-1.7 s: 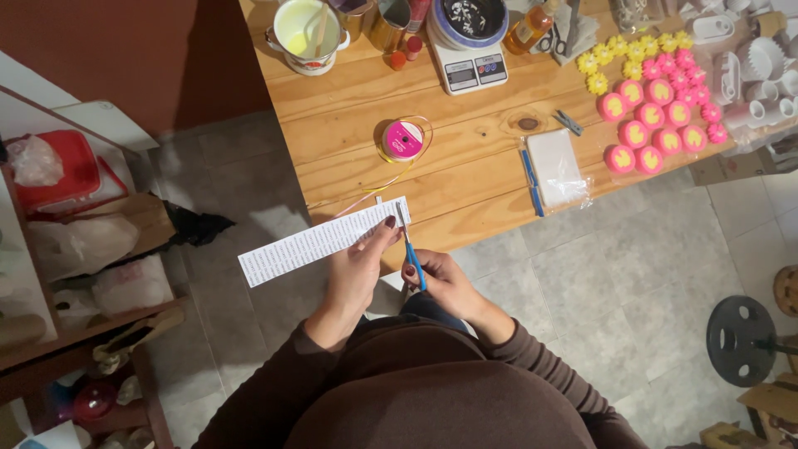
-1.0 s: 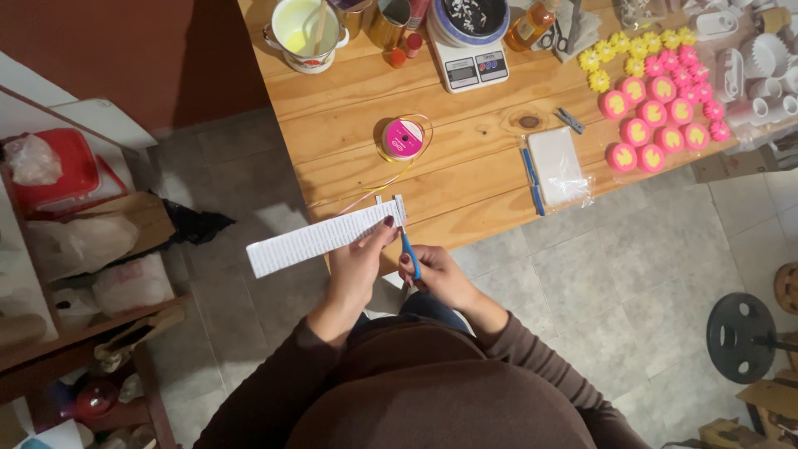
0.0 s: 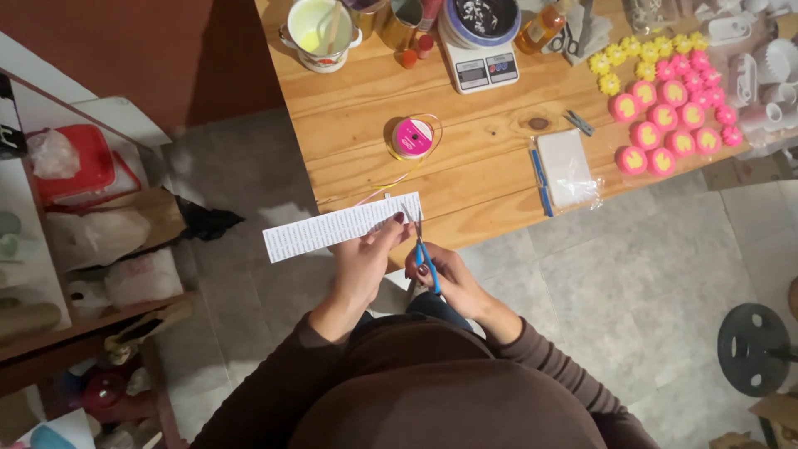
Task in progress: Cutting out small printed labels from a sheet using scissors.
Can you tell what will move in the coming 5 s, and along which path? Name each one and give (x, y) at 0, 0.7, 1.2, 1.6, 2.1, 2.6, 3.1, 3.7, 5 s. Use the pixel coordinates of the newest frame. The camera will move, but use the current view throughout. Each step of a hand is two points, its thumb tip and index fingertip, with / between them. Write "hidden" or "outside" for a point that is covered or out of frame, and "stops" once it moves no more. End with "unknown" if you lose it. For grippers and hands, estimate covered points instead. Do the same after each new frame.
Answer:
blue-handled scissors: (421, 251) (417, 250) (415, 250) (411, 244) (427, 214) (420, 251) (416, 249) (414, 250) (435, 217)
left hand: (398, 221)/(388, 194) (395, 221)/(390, 203) (395, 223)/(387, 198) (392, 223)/(391, 214) (396, 228)/(392, 213) (393, 219)/(389, 202) (394, 219)/(390, 199) (394, 220)/(388, 197) (400, 231)/(399, 220)
right hand: (418, 272)/(411, 273) (413, 264)/(415, 276) (412, 270)/(415, 281) (411, 259)/(413, 278) (420, 228)/(414, 228) (417, 275)/(411, 273) (411, 266)/(412, 272) (411, 270)/(416, 279) (426, 233)/(423, 233)

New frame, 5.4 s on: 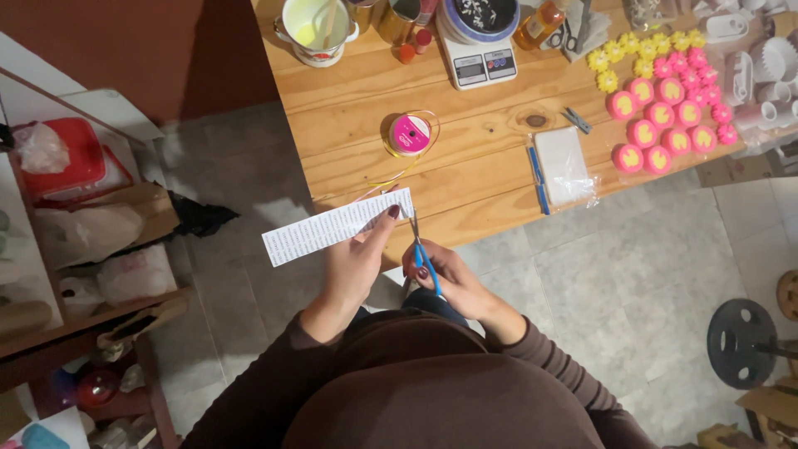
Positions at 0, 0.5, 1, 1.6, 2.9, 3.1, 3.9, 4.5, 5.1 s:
blue-handled scissors: (420, 253) (415, 247) (413, 248) (409, 241) (439, 201) (445, 204) (471, 185) (436, 256) (433, 256)
white strip of printed labels: (337, 226) (340, 229) (339, 230) (343, 223) (400, 200) (409, 210) (375, 248) (357, 237) (356, 238)
left hand: (394, 214)/(391, 192) (394, 215)/(393, 204) (393, 217)/(389, 195) (390, 212)/(382, 193) (406, 230)/(411, 213) (402, 220)/(401, 218) (441, 262)/(426, 231) (410, 222)/(408, 209) (408, 225)/(408, 216)
right hand: (415, 277)/(409, 272) (410, 269)/(410, 274) (410, 271)/(414, 279) (408, 258)/(409, 268) (425, 224)/(424, 221) (427, 230)/(427, 228) (445, 207)/(442, 203) (435, 286)/(422, 278) (428, 285)/(420, 281)

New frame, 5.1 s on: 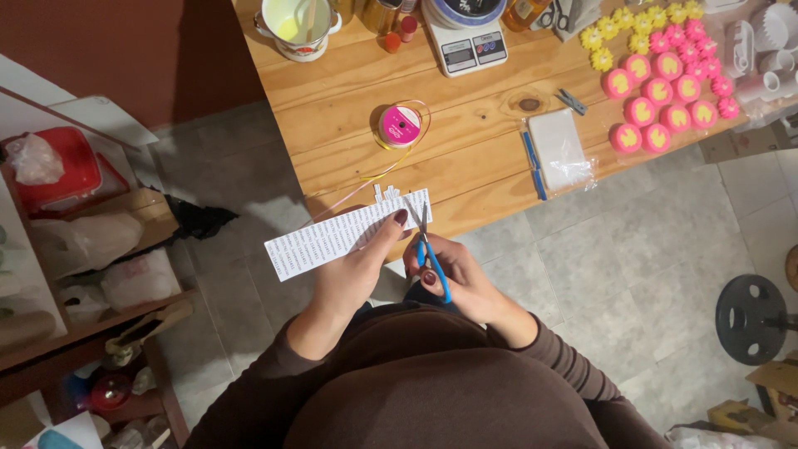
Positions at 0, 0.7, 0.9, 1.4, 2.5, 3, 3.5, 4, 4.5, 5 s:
blue-handled scissors: (426, 249) (419, 249) (417, 248) (398, 223) (413, 247) (414, 245) (411, 247) (397, 228) (429, 206) (410, 250)
white strip of printed labels: (347, 233) (339, 237) (336, 236) (343, 211) (346, 228) (345, 229) (340, 231) (346, 216) (352, 227) (343, 229)
left hand: (399, 218)/(398, 210) (390, 219)/(392, 212) (387, 219)/(389, 215) (373, 204)/(373, 200) (392, 216)/(394, 207) (392, 215)/(395, 206) (389, 217)/(391, 207) (378, 208)/(375, 199) (389, 221)/(385, 204) (386, 216)/(385, 207)
right hand: (421, 279)/(414, 274) (417, 278)/(415, 284) (414, 274)/(417, 285) (398, 234)/(402, 252) (410, 269)/(406, 267) (412, 271)/(413, 275) (408, 272)/(416, 281) (404, 236)/(409, 258) (418, 223)/(413, 222) (408, 279)/(403, 272)

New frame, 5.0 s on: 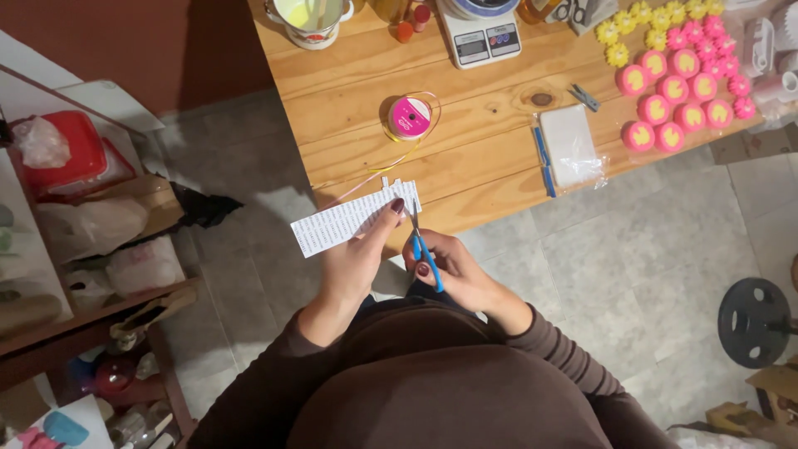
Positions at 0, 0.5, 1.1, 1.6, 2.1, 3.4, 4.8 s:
right hand: (416, 272)/(411, 265) (419, 270)/(415, 265) (419, 272)/(420, 278) (415, 265)/(420, 277) (415, 263)/(419, 272) (415, 281)/(414, 273) (416, 271)/(418, 281)

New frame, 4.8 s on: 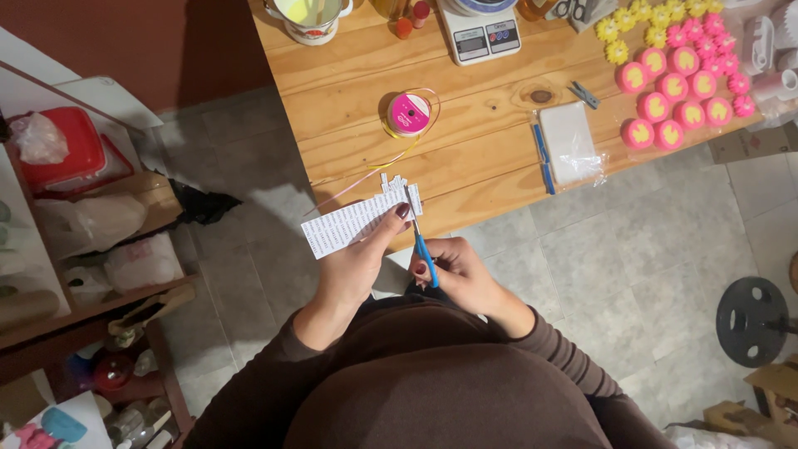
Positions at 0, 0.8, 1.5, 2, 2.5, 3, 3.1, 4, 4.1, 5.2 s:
blue-handled scissors: (420, 242) (430, 194) (449, 224) (430, 249) (428, 250) (428, 250) (428, 251) (416, 211) (438, 195) (427, 249)
white strip of printed labels: (357, 222) (364, 215) (367, 222) (374, 228) (374, 229) (372, 231) (370, 231) (366, 204) (374, 209) (376, 222)
left hand: (397, 215)/(397, 200) (396, 216)/(385, 195) (399, 218)/(394, 196) (403, 226)/(404, 209) (405, 226)/(403, 210) (404, 225)/(400, 208) (405, 226)/(401, 209) (389, 204)/(382, 188) (398, 209)/(390, 187) (402, 220)/(403, 208)
right hand: (416, 268)/(419, 278) (422, 213)/(417, 214) (444, 239)/(436, 242) (424, 286)/(422, 272) (424, 285)/(425, 274) (423, 285)/(427, 286) (424, 285)/(427, 288) (410, 222)/(409, 240) (419, 213)/(413, 220) (422, 283)/(420, 273)

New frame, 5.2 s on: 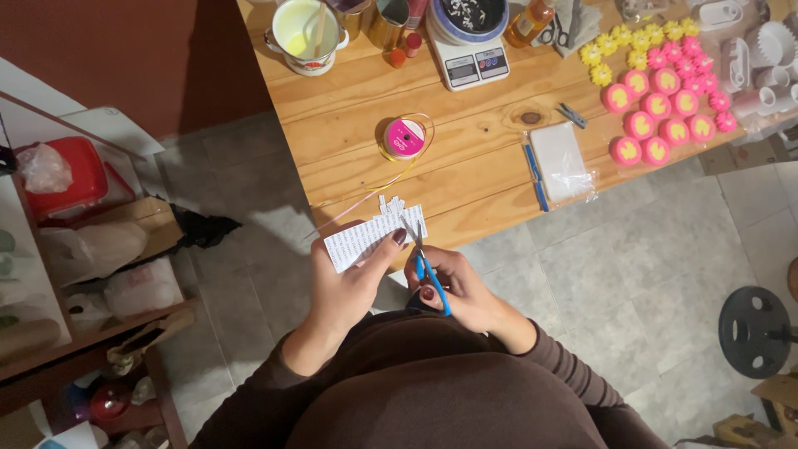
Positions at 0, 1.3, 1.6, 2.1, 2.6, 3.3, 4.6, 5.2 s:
blue-handled scissors: (423, 263) (417, 252) (402, 226) (423, 251) (421, 257) (420, 258) (404, 229) (441, 205)
white strip of printed labels: (373, 238) (369, 230) (363, 213) (377, 221) (378, 227) (379, 227) (370, 216) (388, 225)
left hand: (398, 235)/(398, 224) (393, 231)/(393, 218) (379, 215)/(376, 200) (397, 226)/(385, 195) (402, 230)/(396, 206) (401, 233)/(398, 215) (386, 220)/(382, 210) (401, 234)/(402, 218)
right hand: (419, 296)/(417, 287) (414, 273)/(418, 285) (402, 231)/(405, 254) (414, 274)/(417, 278) (416, 281)/(414, 277) (415, 286)/(412, 278) (408, 239)/(411, 260) (423, 227)/(422, 226)

